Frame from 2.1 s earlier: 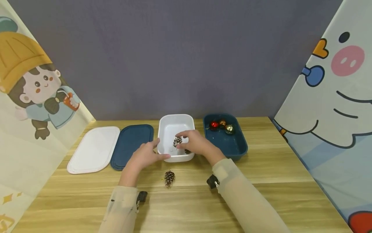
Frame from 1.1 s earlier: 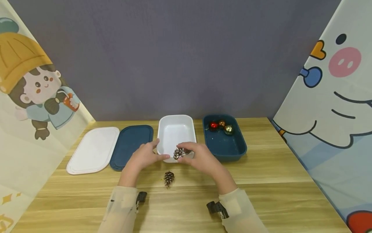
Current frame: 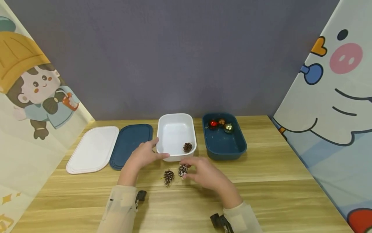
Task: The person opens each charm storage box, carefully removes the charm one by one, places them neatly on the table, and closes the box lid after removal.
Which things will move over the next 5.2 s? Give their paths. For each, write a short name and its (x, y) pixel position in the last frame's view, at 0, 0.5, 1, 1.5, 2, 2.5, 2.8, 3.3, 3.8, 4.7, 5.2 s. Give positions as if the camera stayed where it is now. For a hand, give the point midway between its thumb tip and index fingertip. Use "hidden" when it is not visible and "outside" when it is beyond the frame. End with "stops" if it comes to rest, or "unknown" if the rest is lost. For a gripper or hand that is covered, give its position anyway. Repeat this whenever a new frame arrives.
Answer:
frosted pine cone charm: (183, 170) (192, 174) (197, 178) (196, 178) (196, 181) (197, 176) stops
right hand: (182, 171) (192, 175) (197, 181) (195, 181) (198, 185) (195, 179) (194, 181) (196, 179) (195, 148) (184, 148) (186, 148)

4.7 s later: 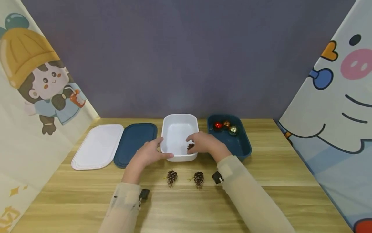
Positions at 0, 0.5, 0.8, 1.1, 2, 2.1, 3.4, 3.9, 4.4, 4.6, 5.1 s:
brown pine cone charm: (191, 147) (190, 145) (191, 140) (191, 141) (193, 146) (195, 148) (222, 160) (229, 170) (231, 174) stops
right hand: (188, 148) (190, 149) (190, 142) (189, 144) (190, 150) (191, 152) (220, 162) (227, 174) (230, 178) stops

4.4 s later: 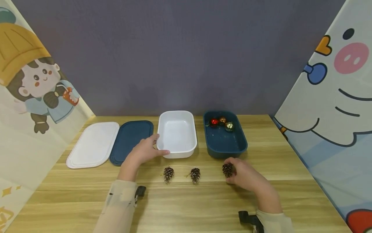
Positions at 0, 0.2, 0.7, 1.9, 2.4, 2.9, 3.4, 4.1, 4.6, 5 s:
red ball ornament: (214, 122) (214, 122) (214, 122) (214, 122) (214, 122) (214, 122) (214, 122) (211, 130) (214, 125) (213, 117)
right hand: (226, 174) (226, 174) (225, 174) (229, 145) (229, 121) (221, 118) (216, 122) (212, 131) (215, 127) (212, 119)

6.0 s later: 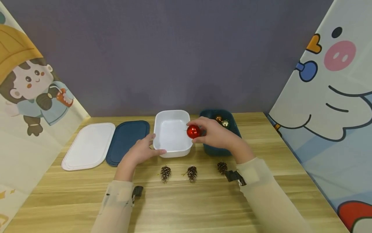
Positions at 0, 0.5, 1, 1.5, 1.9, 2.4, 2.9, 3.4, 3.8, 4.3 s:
red ball ornament: (194, 132) (191, 146) (185, 163) (170, 184) (165, 196) (161, 205) (160, 207) (161, 206) (164, 206) (159, 207)
right hand: (191, 134) (187, 149) (181, 166) (167, 189) (161, 200) (158, 211) (157, 213) (159, 212) (161, 211) (158, 213)

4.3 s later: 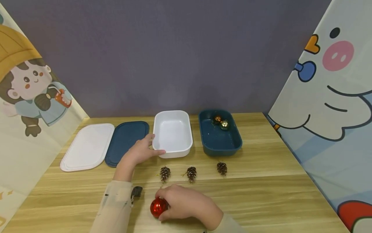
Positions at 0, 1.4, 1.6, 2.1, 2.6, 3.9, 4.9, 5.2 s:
red ball ornament: (159, 208) (166, 207) (167, 207) (167, 207) (159, 210) stops
right hand: (157, 214) (163, 212) (164, 213) (165, 212) (161, 220) (180, 194) (224, 124) (225, 125)

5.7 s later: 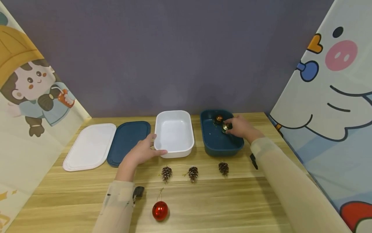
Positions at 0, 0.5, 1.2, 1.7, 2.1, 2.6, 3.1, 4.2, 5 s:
gold ball ornament: (226, 127) (226, 127) (221, 116) (212, 131) (201, 146) (198, 161) (193, 183) (194, 204) (196, 201)
right hand: (227, 128) (227, 127) (222, 116) (214, 130) (200, 146) (198, 164) (193, 187) (191, 208) (190, 209)

